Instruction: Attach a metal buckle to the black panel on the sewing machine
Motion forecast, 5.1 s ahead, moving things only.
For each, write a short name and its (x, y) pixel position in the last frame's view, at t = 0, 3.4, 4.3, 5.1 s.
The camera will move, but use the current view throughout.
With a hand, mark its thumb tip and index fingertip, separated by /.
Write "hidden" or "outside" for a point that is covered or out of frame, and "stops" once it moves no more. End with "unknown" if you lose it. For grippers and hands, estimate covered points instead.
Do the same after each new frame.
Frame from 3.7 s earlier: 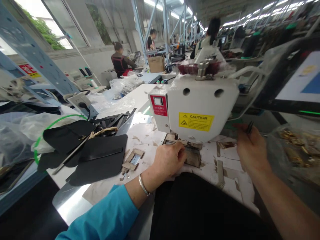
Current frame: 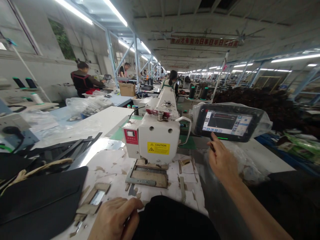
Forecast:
black rounded panel with strap: (40, 203) outside outside outside
left hand: (134, 209)/(141, 212) outside unknown
right hand: (212, 149)/(207, 145) outside outside outside

